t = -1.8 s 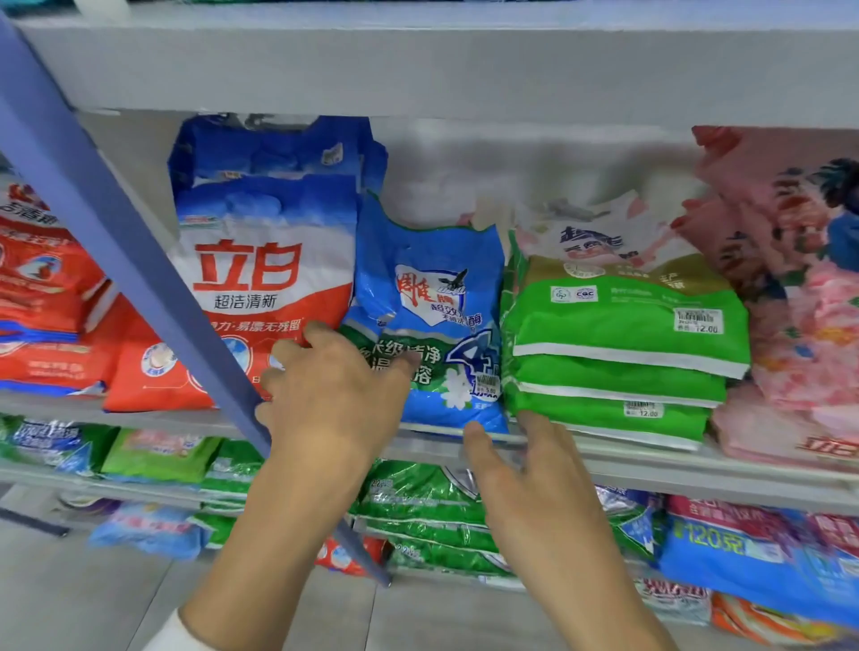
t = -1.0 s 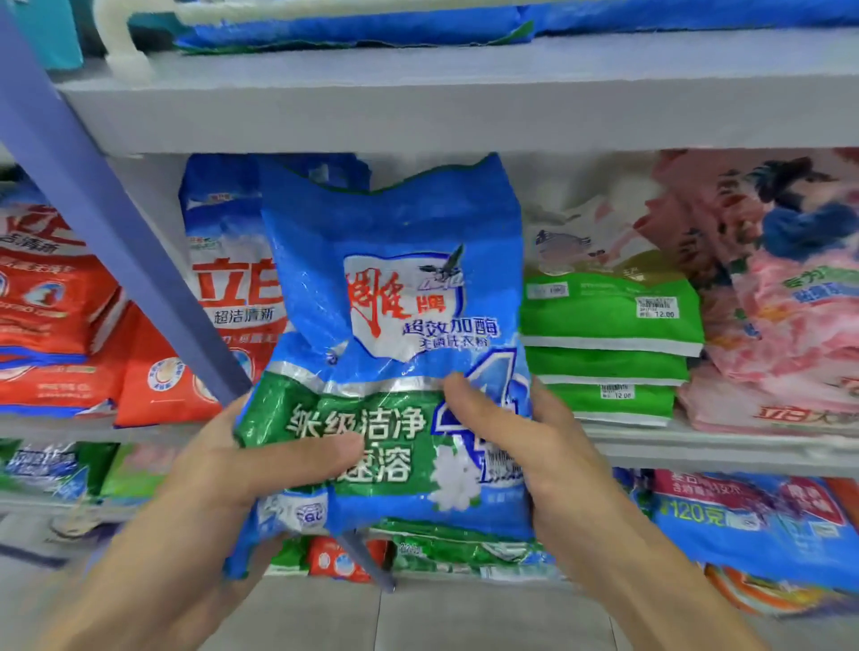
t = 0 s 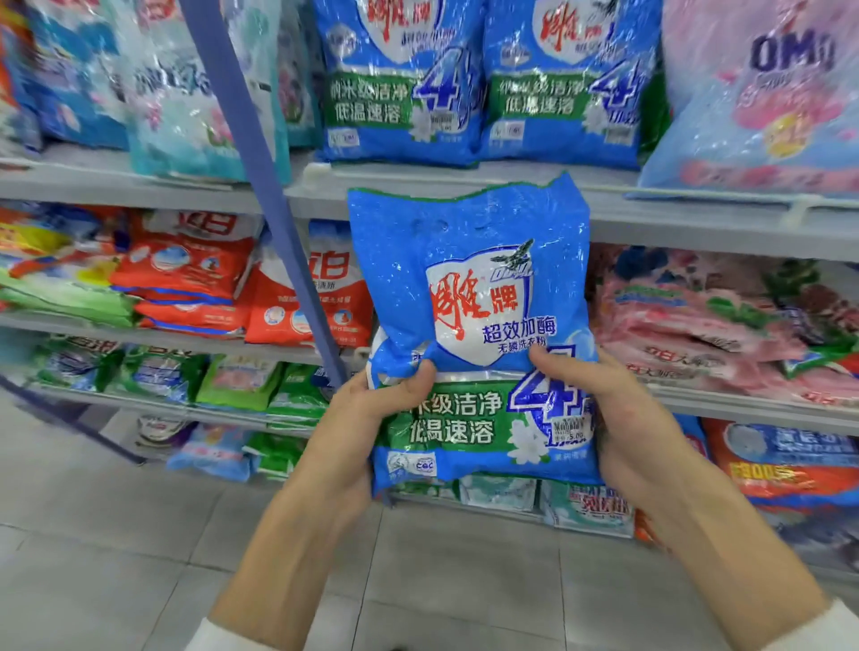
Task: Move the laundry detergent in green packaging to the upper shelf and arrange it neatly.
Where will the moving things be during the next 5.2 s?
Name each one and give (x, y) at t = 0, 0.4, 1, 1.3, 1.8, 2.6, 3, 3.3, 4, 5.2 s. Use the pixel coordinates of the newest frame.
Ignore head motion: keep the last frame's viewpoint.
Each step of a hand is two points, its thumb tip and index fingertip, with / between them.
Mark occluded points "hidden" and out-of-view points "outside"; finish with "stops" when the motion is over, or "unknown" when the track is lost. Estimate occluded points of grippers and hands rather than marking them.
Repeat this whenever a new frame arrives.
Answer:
blue Diao detergent bag with green band: (479, 336) (523, 275) (516, 177) (555, 79) (564, 103) (542, 104) (550, 110) (568, 102) (566, 83) (576, 107)
left hand: (446, 374)/(447, 353) (440, 203)/(463, 244) (411, 60)/(437, 75) outside outside outside (514, 163)/(486, 124) (521, 157)/(498, 126) (507, 154)/(486, 148) (394, 360)/(388, 342)
right hand: (531, 365)/(515, 340) (654, 222)/(616, 216) (602, 46)/(589, 68) outside outside (571, 145)/(624, 82) (590, 160)/(623, 93) (598, 151)/(628, 89) (593, 154)/(625, 129) unknown

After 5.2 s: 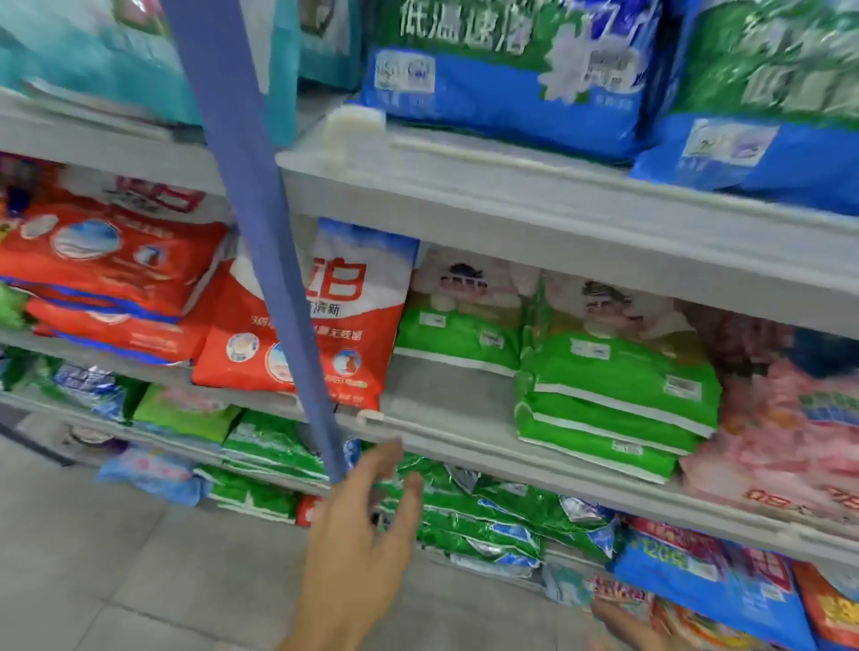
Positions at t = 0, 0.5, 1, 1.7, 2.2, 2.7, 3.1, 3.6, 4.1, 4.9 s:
green and white soap powder bag: (460, 311) (466, 318) (464, 313) (467, 345) (460, 348) (459, 351) (459, 352) (453, 420) stops
green and white soap powder bag: (620, 352) (620, 352) (620, 352) (620, 352) (620, 352) (620, 352) (620, 352) (580, 343) (535, 333) (467, 353)
left hand: (430, 462)/(420, 426) (450, 342)/(450, 291) (432, 361)/(432, 358) (461, 373)/(451, 358) (490, 390)/(460, 345) (495, 392)/(464, 340) (493, 387)/(466, 340) unknown

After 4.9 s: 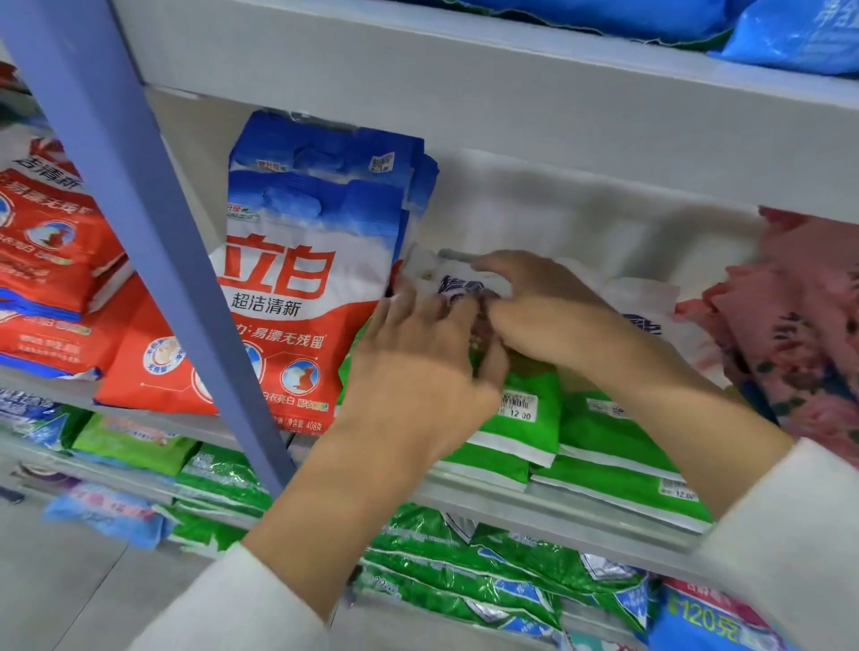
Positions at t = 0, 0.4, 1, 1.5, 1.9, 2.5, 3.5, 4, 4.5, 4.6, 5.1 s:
red, white and blue Liby detergent bag: (262, 306) (262, 306) (262, 306) (262, 306) (262, 306) (262, 306) (262, 306) (300, 305) (330, 307) (330, 290) (300, 292)
left hand: (491, 337)/(470, 309) (503, 359)/(455, 301) (491, 390)/(446, 333) (414, 573)/(351, 429) unknown
right hand: (480, 290)/(466, 258) (469, 282)/(462, 268) (515, 360)/(517, 313) (647, 580)/(650, 449) unknown

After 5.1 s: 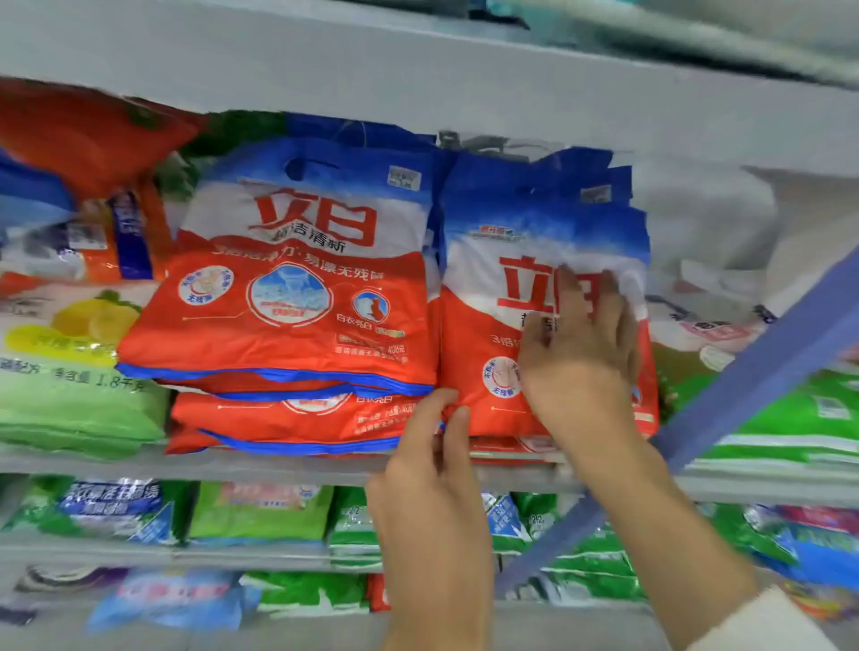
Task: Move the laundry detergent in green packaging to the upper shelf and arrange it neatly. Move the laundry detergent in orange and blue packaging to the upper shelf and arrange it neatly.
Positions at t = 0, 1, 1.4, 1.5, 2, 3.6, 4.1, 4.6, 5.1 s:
orange and blue OMO detergent bag: (60, 168) (60, 168) (60, 168) (60, 168) (60, 168) (58, 193) (57, 231) outside outside
left hand: (472, 411)/(467, 388) (380, 508)/(375, 447) outside/(12, 526) outside unknown
right hand: (535, 324)/(564, 274) (439, 415)/(467, 360) (324, 491)/(385, 394) (261, 525)/(338, 411) outside/(172, 576) outside outside outside unknown

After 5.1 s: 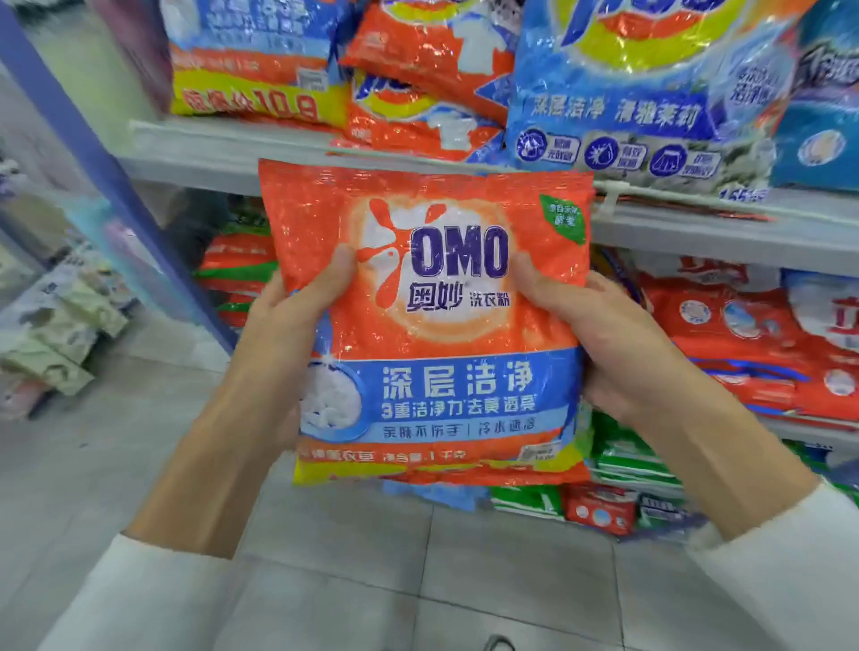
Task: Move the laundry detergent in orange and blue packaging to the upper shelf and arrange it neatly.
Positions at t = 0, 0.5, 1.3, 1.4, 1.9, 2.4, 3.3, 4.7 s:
orange and blue OMO detergent bag: (436, 322) (221, 15) (255, 163) (276, 191) (217, 45) outside outside outside
small orange Tide bag: (432, 40) (432, 40) (432, 40) (432, 40) (432, 40) (432, 40) (432, 40) outside
left hand: (357, 256)/(363, 251) outside (116, 22)/(152, 53) (153, 69)/(184, 90) outside outside outside (429, 9)/outside
right hand: (513, 269)/(492, 266) outside (285, 59)/(310, 97) (302, 92)/(333, 126) outside outside outside (508, 56)/(526, 14)

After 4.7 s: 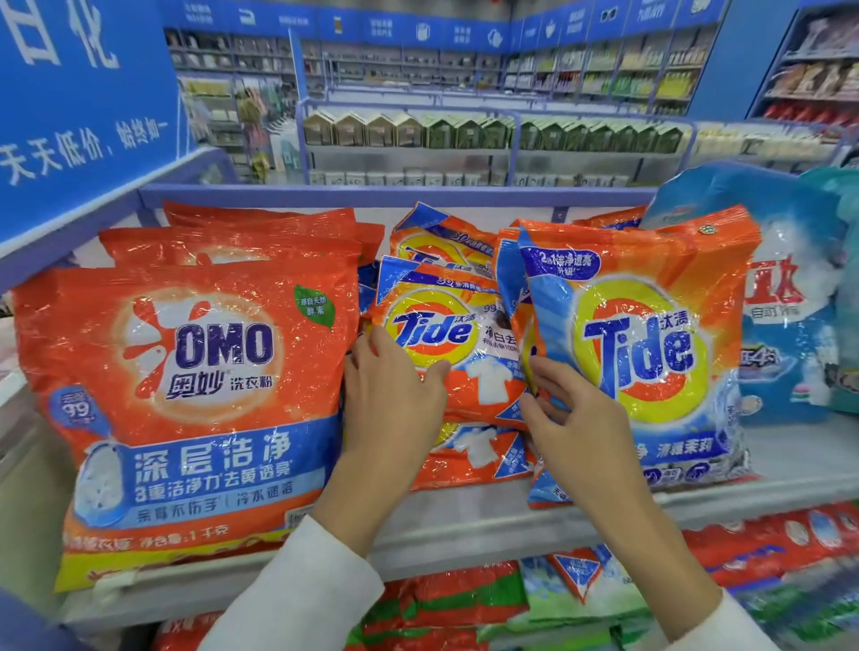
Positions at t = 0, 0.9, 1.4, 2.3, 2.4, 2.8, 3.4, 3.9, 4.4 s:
small orange Tide bag: (450, 342) (451, 410) (451, 426) (456, 434) (457, 432) (458, 435) (457, 434) (460, 437) (471, 458)
small orange Tide bag: (446, 242) (446, 242) (446, 242) (446, 242) (446, 242) (458, 272) (455, 281) (456, 169) (492, 313)
left hand: (447, 359)/(389, 331) (457, 477)/(366, 353) (433, 438)/(363, 356) (444, 496)/(337, 374) (451, 485)/(344, 367) (445, 242)/(411, 208) (414, 217)/(422, 217) (381, 59)/(388, 90) (402, 207)/(420, 226)
right hand: (530, 394)/(531, 356) (501, 378)/(521, 374) (490, 454)/(514, 416) (473, 447)/(481, 411) (476, 386)/(493, 378) (487, 319)/(500, 293) (513, 370)/(517, 334) (500, 369)/(521, 320) (561, 324)/(543, 312)

